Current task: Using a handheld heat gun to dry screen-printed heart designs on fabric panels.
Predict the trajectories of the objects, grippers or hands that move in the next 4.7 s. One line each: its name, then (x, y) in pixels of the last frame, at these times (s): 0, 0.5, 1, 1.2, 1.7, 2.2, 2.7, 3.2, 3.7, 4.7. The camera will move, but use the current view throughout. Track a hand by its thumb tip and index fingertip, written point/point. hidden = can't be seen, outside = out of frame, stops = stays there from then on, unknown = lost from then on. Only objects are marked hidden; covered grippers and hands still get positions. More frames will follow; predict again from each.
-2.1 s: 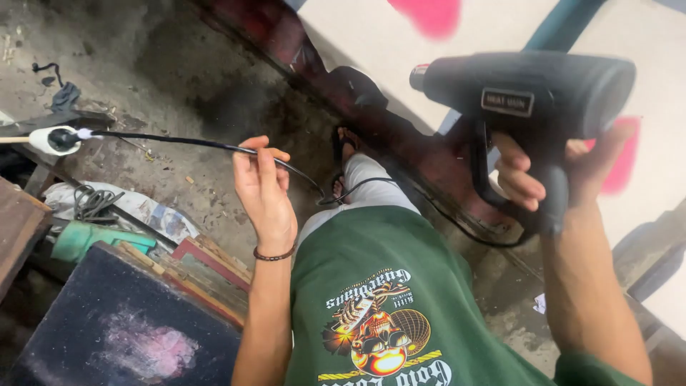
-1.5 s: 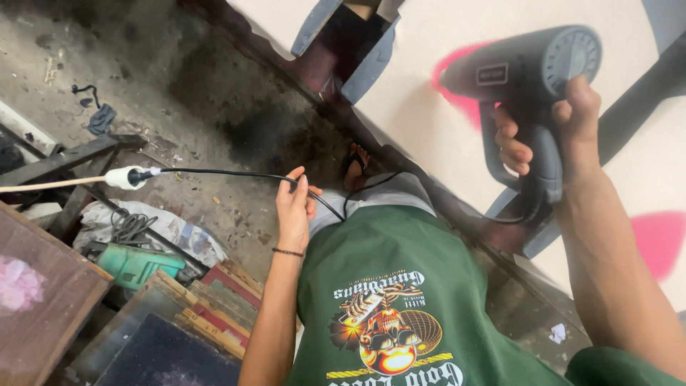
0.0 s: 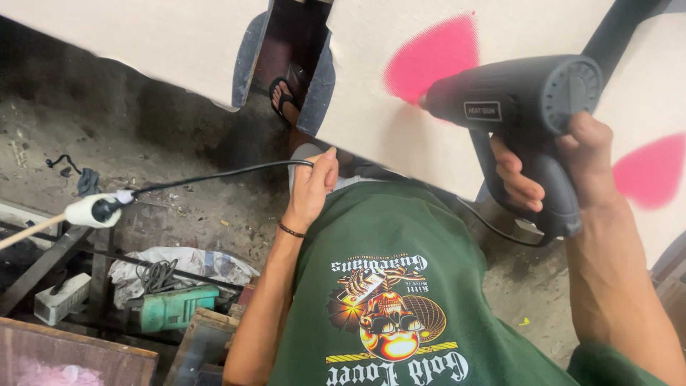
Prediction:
dark gray heat gun: (520, 116) (603, 116) (674, 115) (582, 157) (575, 139) (533, 133) (508, 93) (476, 103) (527, 97) (570, 113)
white extension socket with cream cord: (93, 210) (153, 344) (104, 277) (104, 264) (117, 272) (108, 262) (90, 273) (84, 277) (80, 276) (110, 258)
left hand: (334, 152)/(329, 186) (442, 249)/(435, 268) (320, 213)/(291, 241) (342, 213)/(303, 237) (326, 205)/(296, 232) (322, 204)/(292, 232) (316, 206)/(288, 234) (318, 206)/(292, 234) (322, 200)/(292, 227) (343, 196)/(310, 219)

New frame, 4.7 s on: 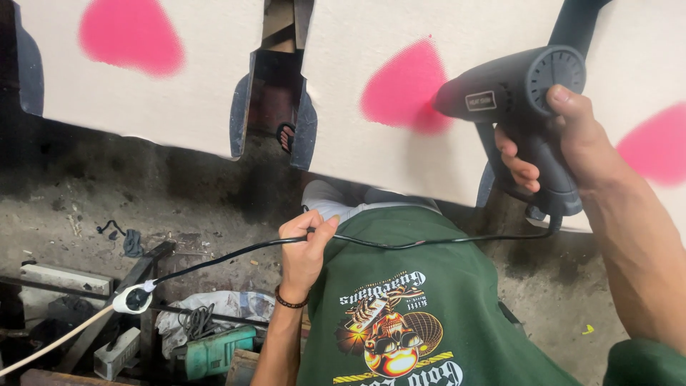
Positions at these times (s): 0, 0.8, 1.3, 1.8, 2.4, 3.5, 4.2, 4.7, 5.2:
dark gray heat gun: (518, 107) (496, 36) (509, 69) (519, 122) (431, 105) (455, 52) (456, 109) (490, 118) (454, 66)
white extension socket with cream cord: (133, 300) (128, 304) (127, 298) (136, 305) (125, 306) (118, 296) (120, 313) (113, 306) (87, 332)
left hand: (334, 218)/(308, 244) (322, 216)/(297, 246) (328, 213)/(301, 241) (338, 216)/(310, 242) (329, 221)/(306, 250) (326, 220)/(301, 248) (327, 218)/(302, 246) (331, 220)/(309, 247) (299, 202)/(272, 232)
right hand: (549, 88)/(499, 128) outside/(460, 49) (538, 39)/(477, 81) (556, 101)/(499, 137) (446, 86)/(415, 122) (463, 29)/(431, 80) (474, 95)/(458, 140) (523, 104)/(499, 161) outside

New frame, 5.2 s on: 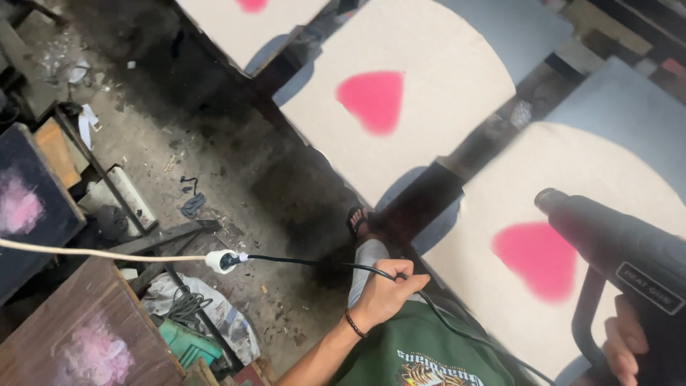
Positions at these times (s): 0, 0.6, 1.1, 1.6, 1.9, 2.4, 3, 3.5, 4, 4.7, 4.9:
dark gray heat gun: (632, 268) (417, 127) (410, 105) (389, 87) (361, 94) (359, 65) (343, 68) (313, 50) (321, 36) (352, 78) (372, 69)
white extension socket with cream cord: (222, 262) (166, 163) (153, 143) (152, 140) (149, 139) (147, 136) (148, 133) (145, 126) (146, 127) (150, 130) (151, 131)
left hand: (425, 278)/(392, 285) (305, 188)/(280, 204) (277, 165)/(259, 184) (266, 157)/(241, 172) (260, 152)/(235, 168) (256, 149)/(231, 165) (258, 142)/(241, 164) (250, 137)/(227, 155) (253, 138)/(230, 156) (264, 144)/(239, 160) (267, 147)/(240, 162)
right hand: outside/(671, 208) (448, 112)/(417, 151) (431, 92)/(406, 119) (396, 70)/(387, 96) (371, 82)/(361, 116) (363, 45)/(359, 75) (357, 52)/(339, 84) (321, 28)/(317, 73) (321, 14)/(323, 56) (362, 62)/(362, 114) (373, 49)/(372, 78)

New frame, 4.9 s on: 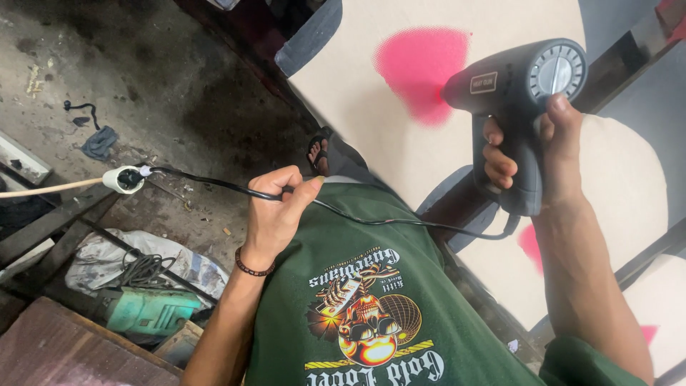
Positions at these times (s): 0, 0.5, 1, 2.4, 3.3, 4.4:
dark gray heat gun: (514, 102) (524, 133) (516, 148) (582, 23) (547, 31) (540, 34)
white extension socket with cream cord: (123, 179) (130, 179) (147, 158) (145, 138) (145, 140) (149, 134)
left hand: (318, 179)/(283, 204) (328, 178)/(292, 202) (338, 171)/(302, 192) (336, 155)/(305, 181) (334, 152)/(304, 180) (341, 150)/(307, 175)
right hand: (556, 99)/(488, 93) (569, 138)/(507, 159) (567, 152)/(508, 187) (649, 5)/(543, 33) (608, 19)/(566, 77) (589, 31)/(503, 41)

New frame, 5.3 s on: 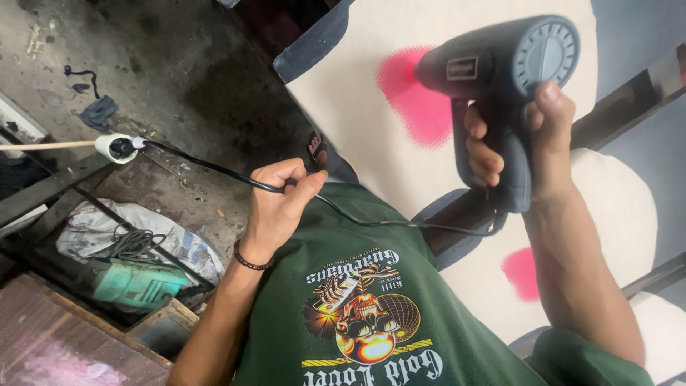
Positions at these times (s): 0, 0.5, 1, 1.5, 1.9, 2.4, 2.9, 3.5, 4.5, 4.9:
dark gray heat gun: (498, 83) (497, 53) (540, 59) (536, 58) (441, 103) (463, 190) (490, 203) (533, 92) (294, 132) outside
white extension socket with cream cord: (117, 148) (107, 153) (115, 154) (116, 142) (101, 163) (125, 160) (106, 144) (111, 170) outside outside
left hand: (322, 173)/(286, 197) (316, 173)/(281, 200) (321, 174)/(285, 200) (320, 173)/(283, 199) (310, 179)/(277, 206) (333, 180)/(304, 203) (326, 178)/(285, 196) (316, 177)/(280, 199) (147, 191)/(91, 138) outside
right hand: (544, 87)/(465, 92) (540, 49)/(459, 57) (601, 56)/(505, 62) (594, 56)/(504, 57) (484, 107)/(433, 144) (507, 202)/(442, 206) (528, 226)/(474, 241) (584, 103)/(496, 89) (258, 187)/(259, 164) outside

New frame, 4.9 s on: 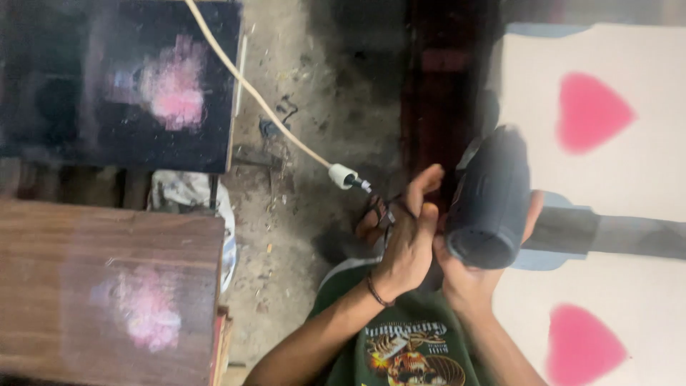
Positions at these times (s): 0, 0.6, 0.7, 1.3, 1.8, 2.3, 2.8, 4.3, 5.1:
dark gray heat gun: (489, 204) (482, 171) (484, 171) (579, 174) outside outside outside outside outside
white extension socket with cream cord: (343, 176) (362, 140) (357, 124) (382, 43) (457, 48) (445, 11) outside (447, 3) (449, 4)
left hand: (430, 202)/(438, 164) (361, 121)/(360, 125) (359, 107)/(356, 111) (398, 28)/(394, 28) (466, 51)/(469, 42) outside/(454, 9) outside outside/(457, 1) outside/(459, 1)
right hand: (448, 227)/(456, 209) (441, 209)/(487, 185) (436, 215)/(511, 180) (620, 207)/(561, 199) outside/(650, 121) outside/(646, 77) outside/(662, 12) outside/(646, 112) outside

